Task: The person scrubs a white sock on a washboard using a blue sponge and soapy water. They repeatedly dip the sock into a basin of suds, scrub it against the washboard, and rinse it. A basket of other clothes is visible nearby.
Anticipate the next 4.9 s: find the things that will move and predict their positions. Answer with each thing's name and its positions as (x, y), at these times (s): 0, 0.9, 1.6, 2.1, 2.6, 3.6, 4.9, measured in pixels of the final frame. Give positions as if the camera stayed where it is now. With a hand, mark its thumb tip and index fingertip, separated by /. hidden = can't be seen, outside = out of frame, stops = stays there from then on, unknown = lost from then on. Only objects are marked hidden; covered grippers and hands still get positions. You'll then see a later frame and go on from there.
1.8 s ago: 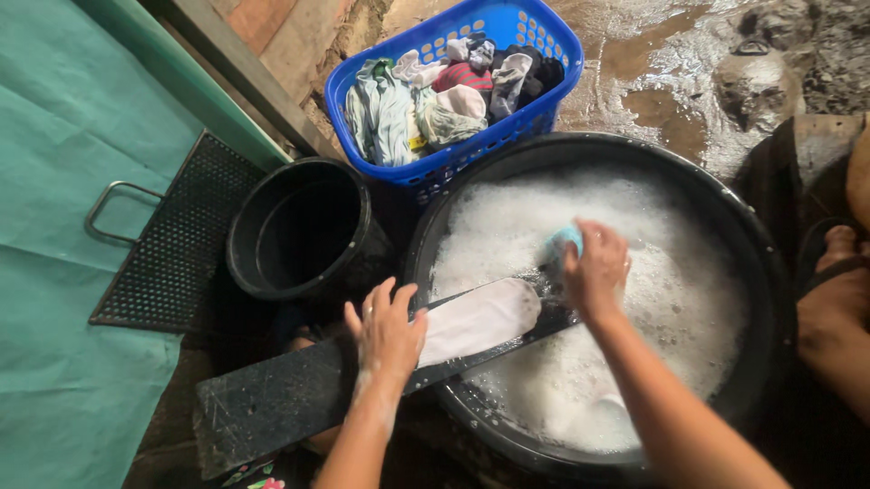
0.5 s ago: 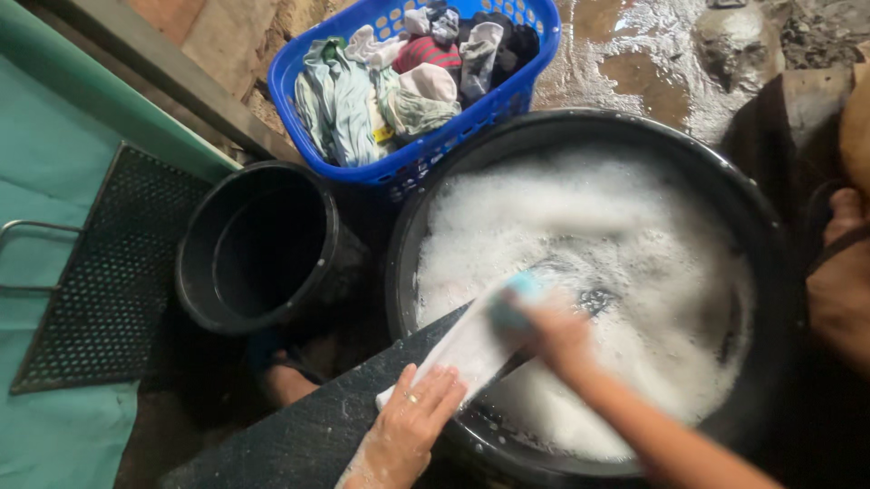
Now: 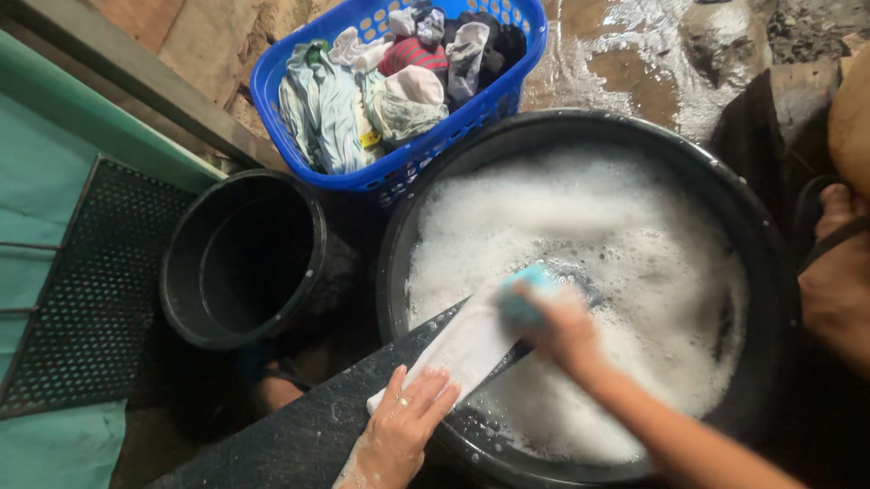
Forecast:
white sock: (459, 348) (456, 350) (468, 347) (455, 358) (483, 343) (484, 355) (475, 347)
blue sponge: (523, 293) (499, 316) (521, 277) (463, 290) (567, 240) (514, 244) (583, 248)
left hand: (415, 422)/(450, 387) (420, 417)/(454, 386) (423, 422)/(460, 390) (424, 424)/(461, 393) (454, 388)/(452, 370) (469, 358)/(460, 368) (509, 426)/(484, 333)
right hand: (513, 322)/(504, 301) (510, 344)/(500, 314) (510, 298)/(505, 282) (477, 304)/(465, 290) (539, 274)/(542, 263) (500, 289)/(502, 281) (536, 284)/(552, 259)

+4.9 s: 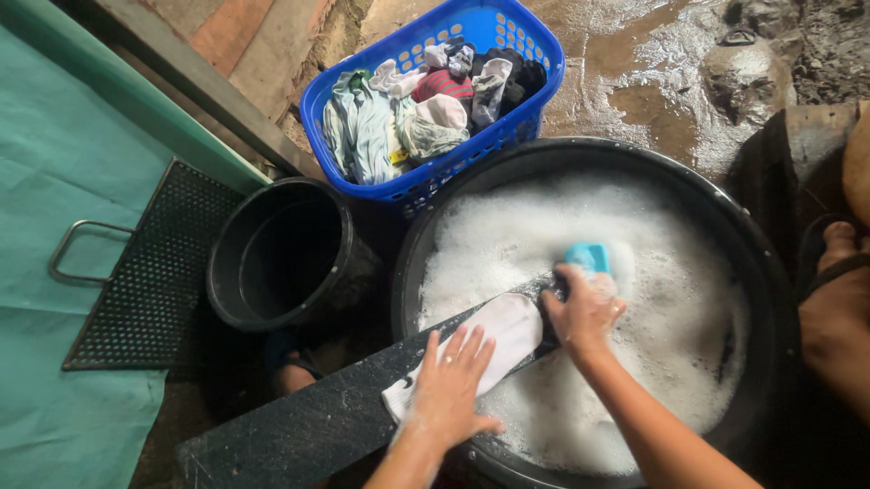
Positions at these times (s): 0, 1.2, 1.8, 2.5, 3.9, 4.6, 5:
white sock: (476, 346) (472, 352) (467, 353) (467, 366) (479, 359) stops
blue sponge: (587, 262) (502, 271) (489, 286) (461, 303) (622, 239) stops
left hand: (502, 424)/(486, 335) (440, 428)/(465, 371) (435, 421)/(463, 369) (439, 429)/(466, 374) (446, 423)/(473, 375) (440, 432)/(476, 379) (441, 434)/(476, 378)
right hand: (539, 293)/(556, 270) (503, 287)/(500, 283) (483, 317)/(478, 286) (478, 300)/(472, 292) (614, 305)/(627, 280) (629, 414)/(634, 389) (590, 405)/(579, 385)

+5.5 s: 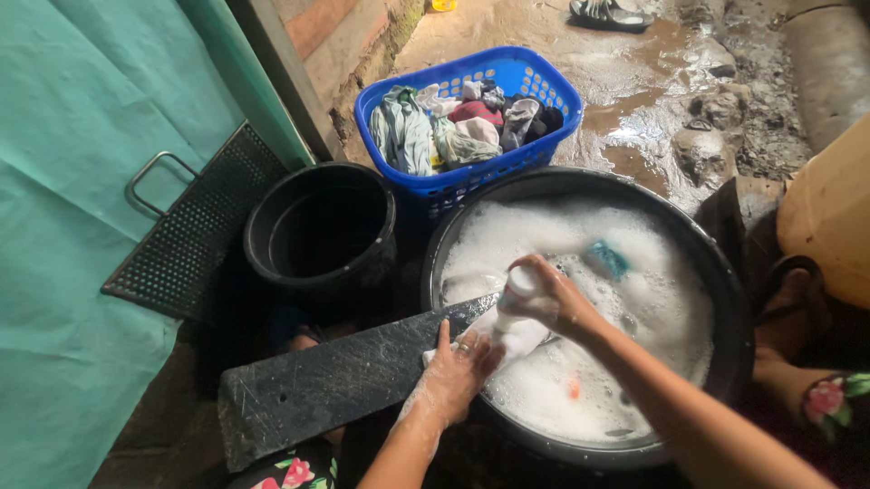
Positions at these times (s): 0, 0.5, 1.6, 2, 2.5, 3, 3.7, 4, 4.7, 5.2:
orange scrub brush: (574, 390) (574, 390) (574, 390) (574, 390) hidden hidden (591, 347) (525, 318) (583, 297) (542, 305)
small white plastic bottle: (518, 289) (553, 267) (631, 343) (646, 336) stops
left hand: (463, 393)/(503, 344) (463, 390)/(502, 343) (464, 408)/(504, 353) (470, 396)/(478, 347) (462, 372)/(498, 337) (451, 385)/(502, 345) (467, 375)/(495, 347) (469, 377)/(499, 354) (475, 377)/(498, 348) (479, 373)/(501, 349)
right hand: (508, 305)/(514, 267) (546, 289)/(538, 255) (616, 321)/(617, 320) (642, 307)/(656, 292) (577, 387)/(563, 362) (581, 382)/(573, 363) (581, 378)/(591, 341) (524, 335)/(522, 308) (571, 311)/(559, 315) (542, 320)/(534, 302)

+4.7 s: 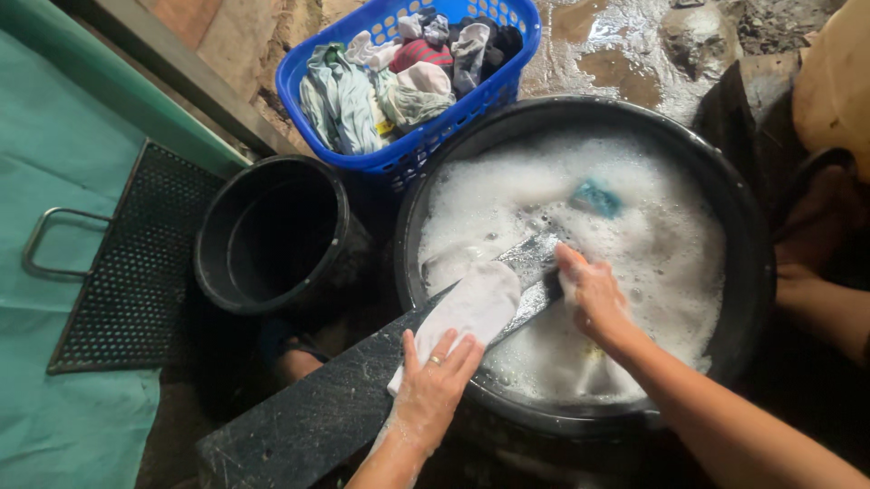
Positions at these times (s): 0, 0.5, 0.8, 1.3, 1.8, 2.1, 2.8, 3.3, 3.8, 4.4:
white sock: (465, 316) (461, 317) (466, 318) (449, 323) (456, 316) (466, 313) (469, 319) (460, 321) (460, 327) (453, 333)
orange scrub brush: (567, 259) (519, 281) (591, 257) (483, 283) (489, 246) (524, 228) (508, 253) (489, 254) (470, 263) (453, 276)
left hand: (455, 379)/(475, 344) (459, 375)/(479, 344) (461, 379)/(478, 349) (459, 383)/(473, 356) (461, 379)/(476, 350) (459, 380)/(477, 350) (490, 409)/(483, 331) (453, 370)/(473, 333) (433, 388)/(462, 341) (434, 380)/(454, 349)
right hand: (555, 280)/(544, 284) (521, 299)/(511, 279) (587, 265)/(580, 248) (484, 320)/(475, 276) (488, 283)/(470, 250) (512, 258)/(508, 230) (506, 287)/(501, 255) (486, 271)/(478, 243) (482, 286)/(468, 249) (474, 317)/(438, 284)

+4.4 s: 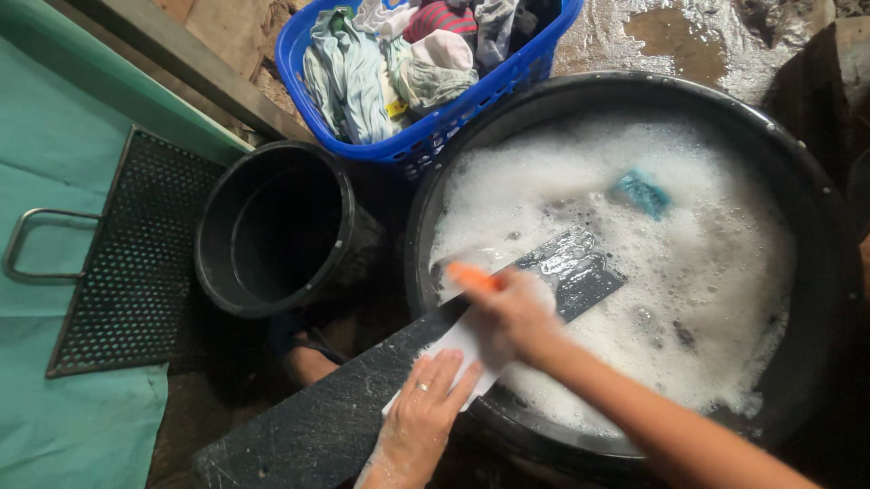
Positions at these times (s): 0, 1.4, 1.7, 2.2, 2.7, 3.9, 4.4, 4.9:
white sock: (469, 346) (459, 369) (483, 339) (474, 345) (488, 326) (489, 331) (474, 338) (486, 334)
orange scrub brush: (472, 278) (443, 305) (635, 219) (457, 291) (435, 310) (460, 313) (480, 280) (461, 299)
right hand: (493, 324)/(454, 288) (463, 328)/(457, 298) (632, 252)/(624, 225) (478, 311)/(484, 302) (465, 296)/(473, 280) (465, 331)/(438, 305) (483, 298)/(481, 278) (461, 302)/(476, 298)

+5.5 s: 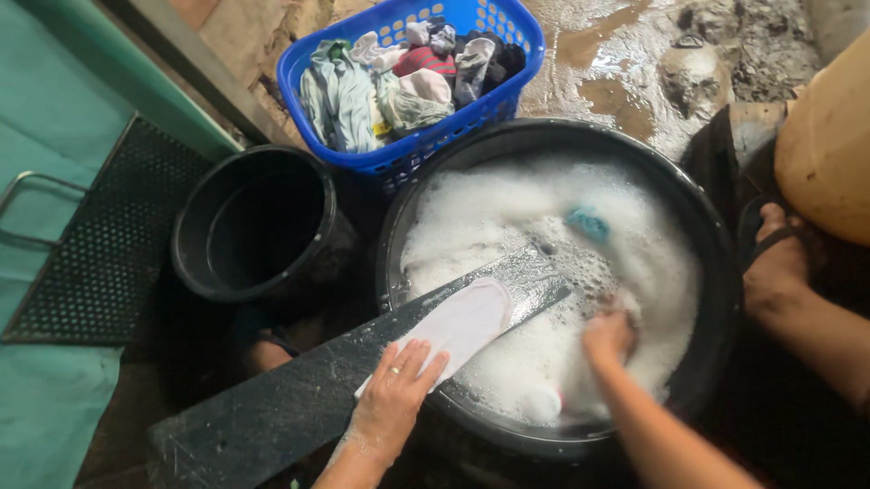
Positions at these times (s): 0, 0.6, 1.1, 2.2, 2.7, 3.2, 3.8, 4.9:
white sock: (451, 330) (444, 331) (442, 332) (470, 324) (467, 331) (476, 322) (467, 320) (469, 320)
orange scrub brush: (481, 272) (534, 247) (526, 240) (438, 284) (481, 265) (612, 254) (476, 287) (491, 263)
left hand: (417, 385)/(441, 352) (414, 391)/(439, 359) (415, 393)/(439, 359) (384, 412)/(424, 377) (398, 404)/(428, 381) (427, 411)/(437, 377) (422, 360)/(415, 358) (410, 362)/(423, 360)
right hand: (606, 318)/(611, 295) (523, 256)/(531, 244) (528, 264)/(513, 243) (445, 307)/(431, 274) (471, 300)/(463, 262) (599, 266)/(613, 246) (471, 309)/(477, 274) (475, 264)/(477, 280)

